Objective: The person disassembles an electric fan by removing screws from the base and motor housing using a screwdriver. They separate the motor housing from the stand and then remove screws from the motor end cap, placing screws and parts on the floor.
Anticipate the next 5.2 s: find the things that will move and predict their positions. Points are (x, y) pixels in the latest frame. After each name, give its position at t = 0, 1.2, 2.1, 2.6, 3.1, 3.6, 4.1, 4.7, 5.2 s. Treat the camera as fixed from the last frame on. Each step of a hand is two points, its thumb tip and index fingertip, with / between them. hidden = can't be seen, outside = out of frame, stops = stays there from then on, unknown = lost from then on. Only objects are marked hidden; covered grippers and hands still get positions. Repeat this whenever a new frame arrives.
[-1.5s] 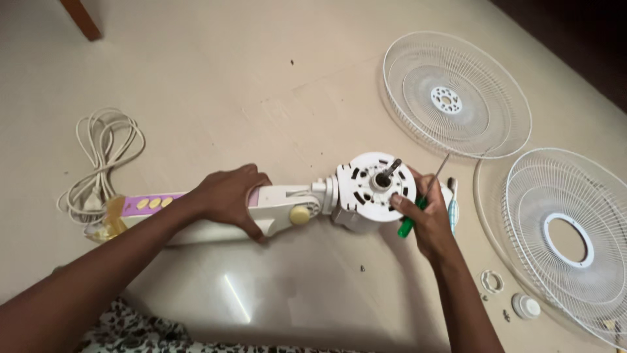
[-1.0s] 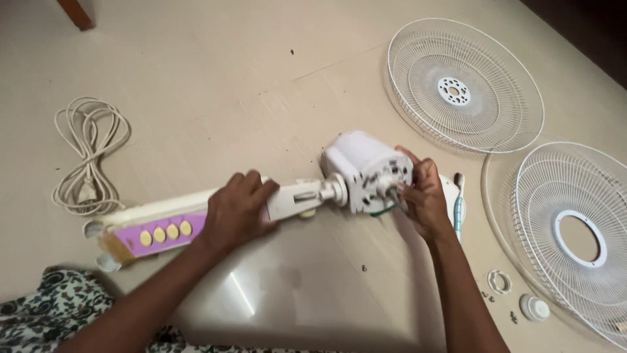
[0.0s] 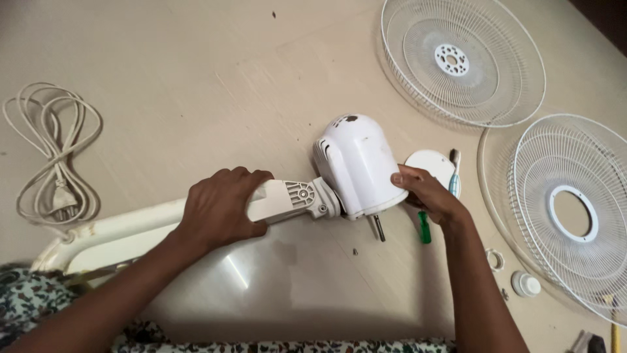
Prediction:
small green-handled screwdriver: (422, 216) (427, 236) stops
small metal screw: (355, 252) hidden hidden hidden hidden (336, 219) (327, 208) (285, 244) (255, 271)
right hand: (395, 177)/(389, 174) (351, 240)/(359, 245) (327, 215)/(334, 227) (340, 212)/(348, 212) (354, 226)/(356, 226) (341, 220)/(346, 208) (335, 211)/(338, 204) (255, 315)/(243, 283) (251, 283)/(268, 262)

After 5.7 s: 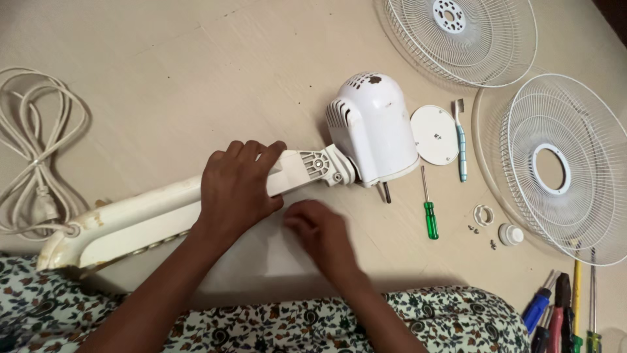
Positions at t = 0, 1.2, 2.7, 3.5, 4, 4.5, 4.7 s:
small green-handled screwdriver: (428, 204) (428, 204) (428, 204) (500, 199) (399, 170) (393, 167) (379, 160)
right hand: (291, 223)/(292, 215) (337, 179)/(343, 168) (430, 172)/(439, 171) (501, 184)/(456, 179) (379, 171)/(371, 171) (371, 168)/(367, 167) (356, 169)/(357, 168)

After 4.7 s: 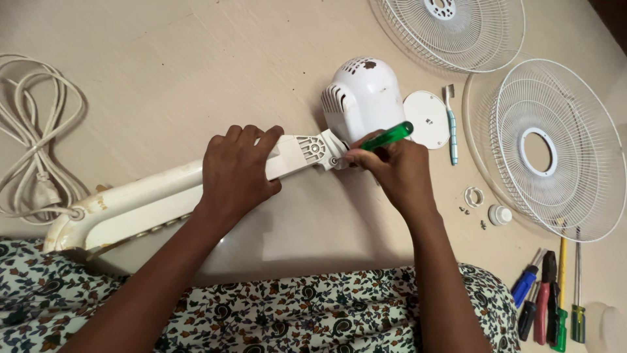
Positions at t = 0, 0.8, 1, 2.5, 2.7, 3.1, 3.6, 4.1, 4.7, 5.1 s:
small green-handled screwdriver: (372, 144) (357, 140) (357, 111) (355, 92) (353, 97) (354, 98) (357, 102) (362, 102) (350, 118) (362, 103)
left hand: (271, 179)/(277, 133) (282, 174)/(283, 135) (285, 171)/(286, 133) (376, 79)/(364, 69) (371, 78)/(368, 72) (364, 81)/(365, 74) (366, 79)/(375, 70) (379, 84)/(382, 74) (375, 90)/(380, 88) (293, 177)/(280, 138)
right hand: (351, 155)/(353, 153) (333, 134)/(357, 147) (332, 122)/(350, 134) (350, 110)/(342, 95) (345, 110)/(337, 104) (346, 110)/(339, 89) (339, 115)/(338, 94) (334, 116)/(338, 95) (347, 115)/(338, 101) (352, 109)/(342, 106)

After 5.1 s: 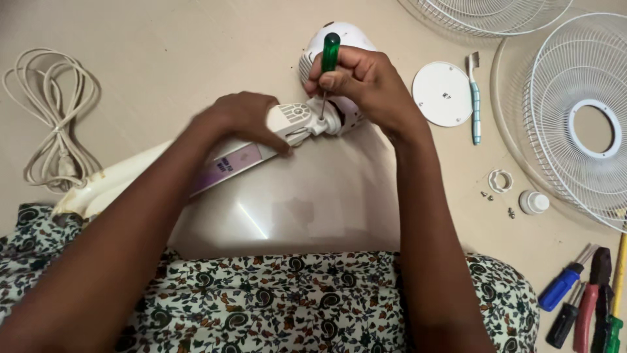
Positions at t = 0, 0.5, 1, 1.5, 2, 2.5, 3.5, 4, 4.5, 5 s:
white fan stand with motor housing: (269, 132) (284, 152) (285, 150) (287, 148) (279, 139) (281, 139) (281, 141) (280, 142) (279, 154) (281, 153)
small green-handled screwdriver: (328, 71) (355, 126) (384, 101) (448, 85) (439, 67) (544, 57) (358, 152) (346, 139) (352, 153) hidden
left hand: (286, 158)/(278, 122) (295, 164)/(295, 133) (294, 160)/(295, 129) (296, 157)/(295, 128) (291, 150)/(288, 120) (296, 151)/(292, 119) (292, 151)/(293, 122) (293, 151)/(294, 121) (295, 162)/(290, 135) (297, 164)/(292, 135)
right hand: (322, 80)/(314, 78) (346, 135)/(341, 126) (331, 156)/(350, 160) (412, 114)/(419, 110) (456, 82)/(459, 61) (539, 79)/(537, 73) (366, 166)/(366, 154) (349, 143)/(346, 134) (350, 151)/(370, 150) (349, 154)/(355, 140)

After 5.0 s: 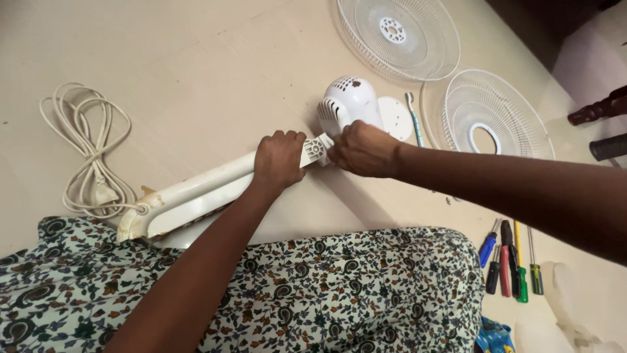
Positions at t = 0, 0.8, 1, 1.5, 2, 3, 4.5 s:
white fan stand with motor housing: (292, 158) (293, 157) (291, 156) (284, 152) (285, 135) (254, 92) (228, 104)
small green-handled screwdriver: hidden hidden hidden (423, 194) (400, 179) stops
left hand: (298, 168)/(296, 145) (299, 165)/(298, 144) (300, 166)/(297, 145) (294, 164)/(292, 138) (290, 160)/(296, 103) (292, 119)/(297, 58) (309, 144)/(319, 70)
right hand: (346, 156)/(349, 147) (354, 161)/(362, 158) (344, 163)/(356, 164) (402, 170)/(401, 176) (389, 150)/(394, 151) (362, 78)/(354, 97) (322, 157)/(340, 82)

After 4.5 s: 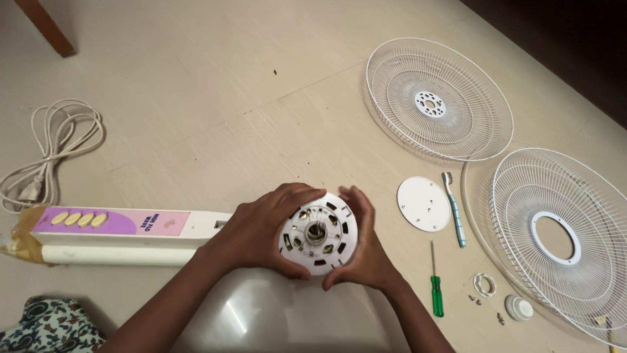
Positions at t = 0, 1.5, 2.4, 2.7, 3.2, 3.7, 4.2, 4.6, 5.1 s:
left hand: (304, 280)/(321, 192) (287, 249)/(285, 194) (292, 251)/(286, 199) (289, 253)/(285, 199) (288, 253)/(289, 197) (293, 252)/(288, 195) stops
right hand: (324, 287)/(355, 191) (323, 269)/(329, 191) (327, 268)/(324, 189) (326, 270)/(324, 191) (321, 273)/(334, 196) (324, 271)/(335, 195) (326, 269)/(334, 193) stops

